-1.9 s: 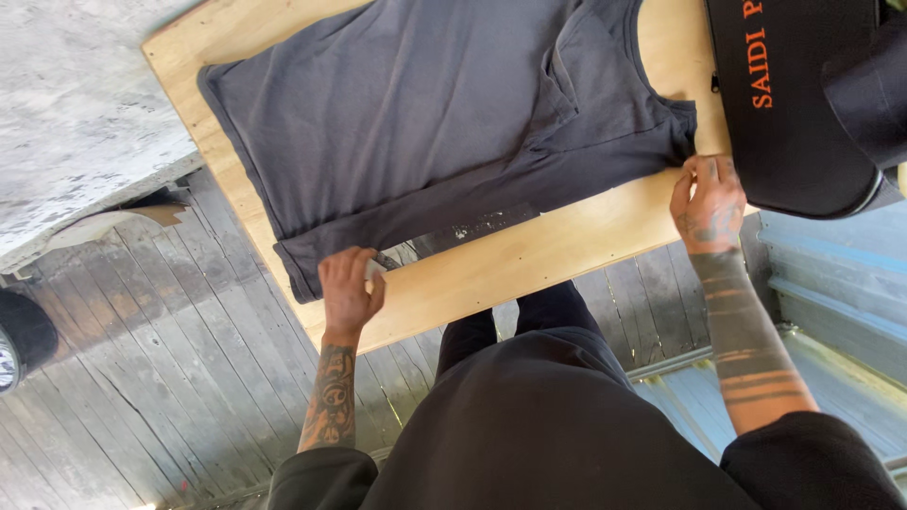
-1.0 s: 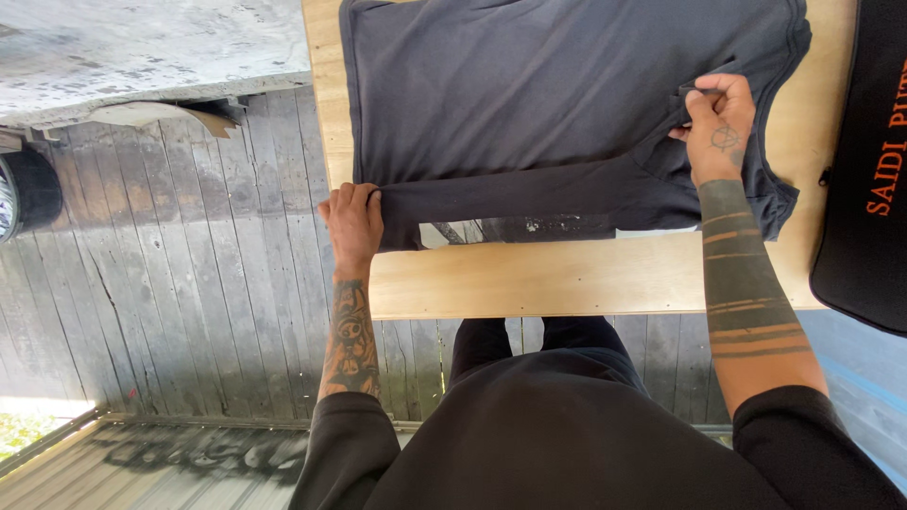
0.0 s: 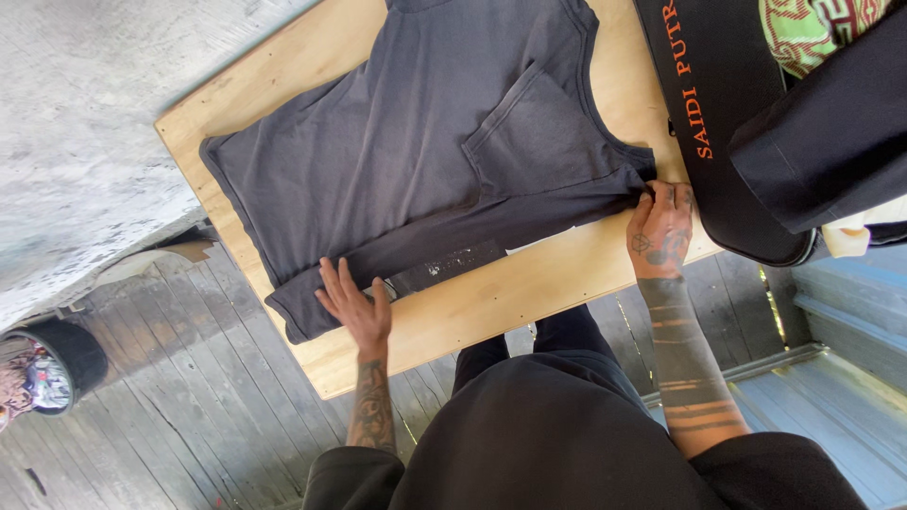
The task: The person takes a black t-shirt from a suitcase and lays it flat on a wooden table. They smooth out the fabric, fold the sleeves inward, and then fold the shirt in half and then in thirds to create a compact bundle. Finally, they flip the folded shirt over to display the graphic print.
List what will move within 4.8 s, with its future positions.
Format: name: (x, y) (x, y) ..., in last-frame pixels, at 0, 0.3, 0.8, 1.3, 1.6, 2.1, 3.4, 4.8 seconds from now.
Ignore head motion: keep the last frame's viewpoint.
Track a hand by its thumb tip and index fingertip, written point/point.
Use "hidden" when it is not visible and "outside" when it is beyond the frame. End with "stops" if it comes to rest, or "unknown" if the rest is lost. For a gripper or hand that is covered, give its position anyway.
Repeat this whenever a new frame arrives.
black Beatles t-shirt: (425, 163) (427, 157) (422, 149) (428, 160) (424, 166) (433, 165) (408, 174) (427, 166)
left hand: (376, 277)/(341, 257) (516, 187)/(532, 135) (545, 155)/(559, 150) (482, 230)/(499, 213) (490, 248)/(505, 229) (528, 210)/(520, 169) (408, 299)/(398, 273) (349, 312)/(350, 296)
right hand: (645, 194)/(649, 183) (617, 196)/(636, 172) (621, 191)/(626, 180) (639, 198)/(636, 184) (649, 199)/(643, 182) (581, 208)/(597, 163) (475, 277)/(448, 253) (522, 247)/(506, 225)

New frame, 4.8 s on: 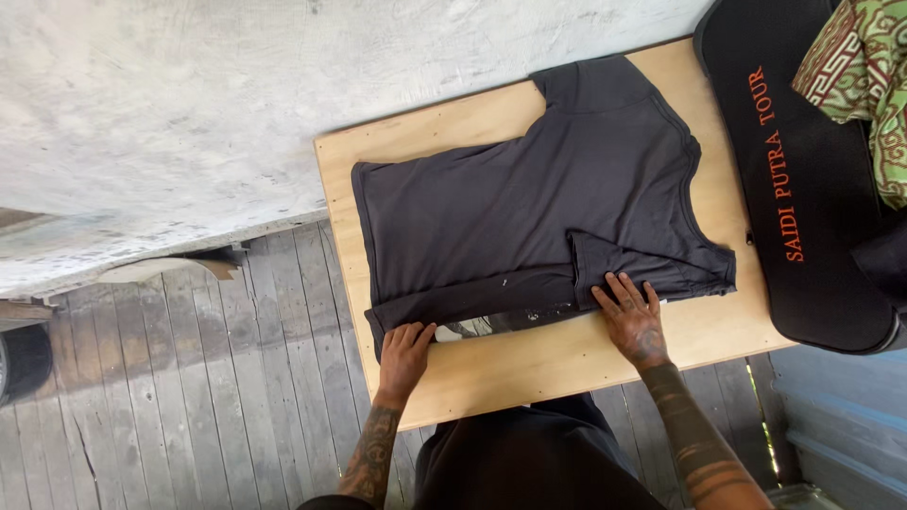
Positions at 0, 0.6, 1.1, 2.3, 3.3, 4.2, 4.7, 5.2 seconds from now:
black Beatles t-shirt: (539, 220) (535, 243) (524, 247) (548, 248) (538, 251) (541, 248) (554, 281) (553, 294)
left hand: (426, 338)/(433, 321) (433, 367)/(432, 347) (442, 326)/(443, 312) (378, 223)/(373, 207) (352, 210)/(335, 200) (365, 214)/(361, 209) (399, 302)/(404, 292) (386, 332)/(394, 314)
right hand: (604, 311)/(595, 287) (599, 329)/(595, 307) (546, 305)/(542, 276) (595, 96)/(602, 77) (617, 59)/(619, 61) (658, 62)/(661, 48) (672, 280)/(676, 263) (688, 311)/(677, 288)

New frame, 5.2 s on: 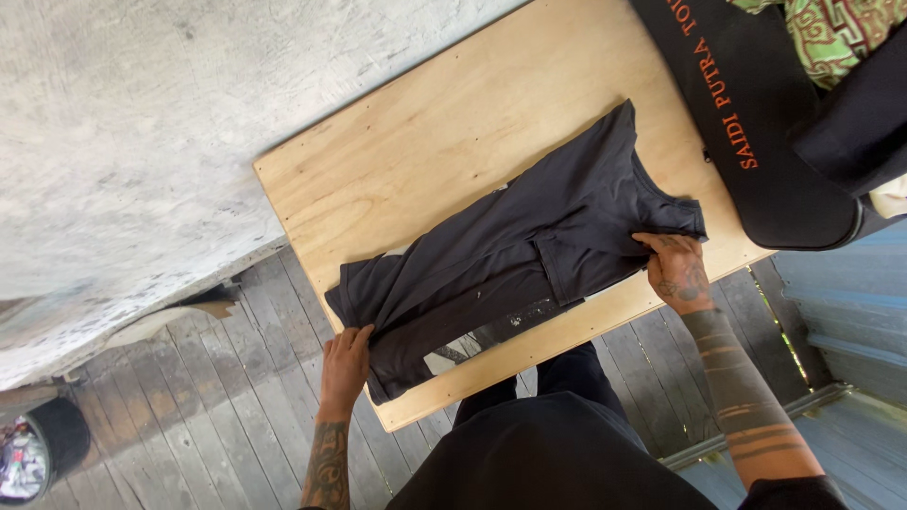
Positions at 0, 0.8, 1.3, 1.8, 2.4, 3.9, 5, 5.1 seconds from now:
black Beatles t-shirt: (517, 269) (506, 275) (488, 279) (479, 275) (467, 274) (492, 270) (506, 264) (507, 265)
left hand: (363, 344)/(367, 324) (320, 285)/(318, 286) (301, 325)/(297, 297) (313, 310)/(313, 296) (363, 351)/(345, 329) (550, 261)/(543, 224) (591, 268)/(592, 257) (586, 272)/(593, 260)
right hand: (653, 255)/(638, 234) (485, 220)/(484, 208) (461, 240)/(449, 215) (328, 328)/(322, 294) (379, 316)/(361, 307) (611, 259)/(601, 239) (627, 251)/(617, 243) (628, 249)/(616, 242)

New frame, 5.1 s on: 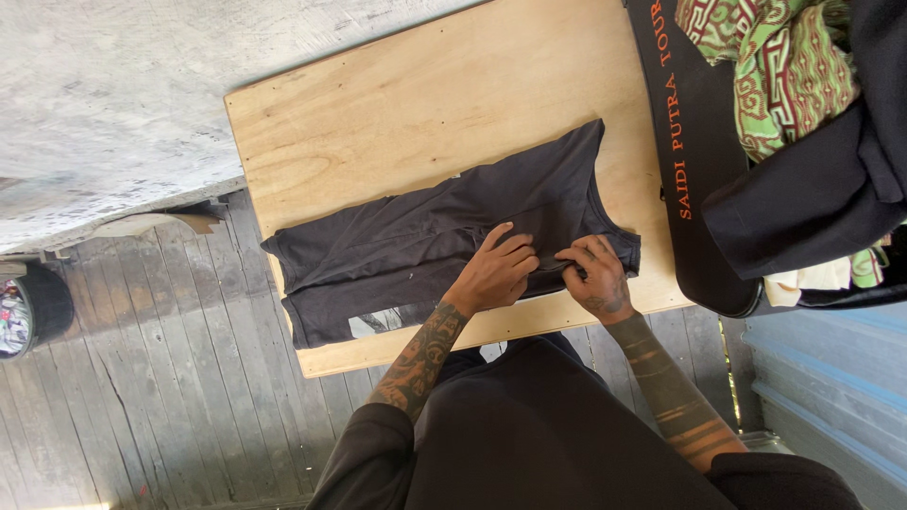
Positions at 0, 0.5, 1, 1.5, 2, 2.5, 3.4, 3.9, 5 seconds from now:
black Beatles t-shirt: (451, 252) (453, 248) (457, 251) (457, 246) (461, 253) (457, 253) (439, 250) (490, 243) (497, 242)
left hand: (524, 276)/(532, 266) (517, 259)/(511, 246) (487, 190)/(473, 178) (496, 201)/(485, 178) (502, 214)/(497, 177) (302, 253)/(272, 232) (266, 246)/(261, 241) (418, 193)/(410, 165) (437, 208)/(444, 207)
right hand: (570, 264)/(561, 255) (578, 238)/(574, 226) (554, 148)/(563, 134) (555, 157)/(571, 136) (530, 201)/(542, 162) (375, 342)/(358, 302) (299, 332)/(291, 315) (452, 306)/(455, 288) (451, 300)/(471, 284)

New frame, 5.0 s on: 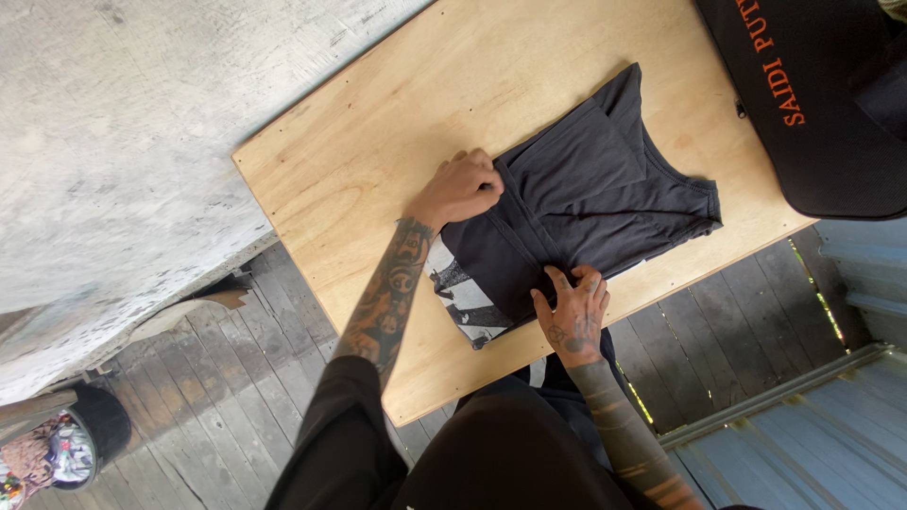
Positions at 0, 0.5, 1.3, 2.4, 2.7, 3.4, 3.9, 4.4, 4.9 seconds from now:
black Beatles t-shirt: (564, 215) (563, 211) (565, 208) (565, 204) (562, 206) (545, 217) (544, 215) (562, 213) (560, 216)
left hand: (491, 198)/(497, 194) (498, 179)/(492, 177) (415, 209)/(421, 177) (417, 226)/(407, 218) (471, 290)/(454, 279) (476, 319)/(480, 329) (423, 262)/(389, 251) (422, 209)/(416, 211) (436, 227)/(401, 219)
right hand: (533, 292)/(550, 268) (568, 287)/(579, 283) (566, 277)/(590, 257) (503, 194)/(526, 170) (516, 188)/(524, 156) (400, 235)/(407, 218) (482, 137)/(497, 106) (501, 160)/(505, 145) (478, 343)/(470, 295)

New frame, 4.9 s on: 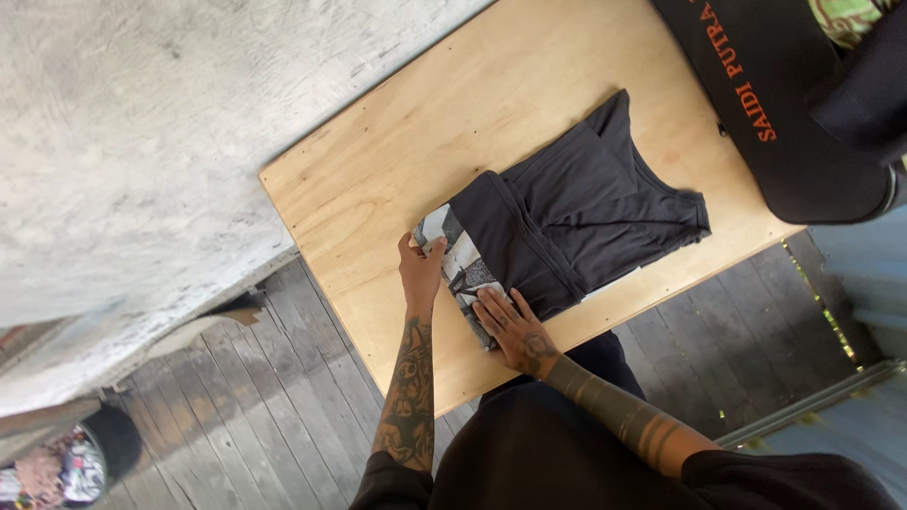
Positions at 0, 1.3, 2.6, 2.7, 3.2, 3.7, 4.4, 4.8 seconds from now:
black Beatles t-shirt: (560, 227) (570, 211) (537, 182) (530, 211) (548, 245) (548, 250) (536, 230) (535, 232)
left hand: (443, 240)/(408, 234) (580, 148)/(575, 106) (595, 196)/(570, 166) (616, 214)/(584, 181) (521, 317)/(495, 313) (521, 307)/(488, 289) (459, 224)/(442, 225) (500, 288)/(489, 285)
right hand: (485, 350)/(476, 303) (631, 251)/(640, 236) (588, 192)/(557, 188) (592, 199)/(565, 191) (647, 182)/(624, 201) (608, 243)/(612, 212) (582, 174)/(591, 152) (595, 224)/(609, 201)

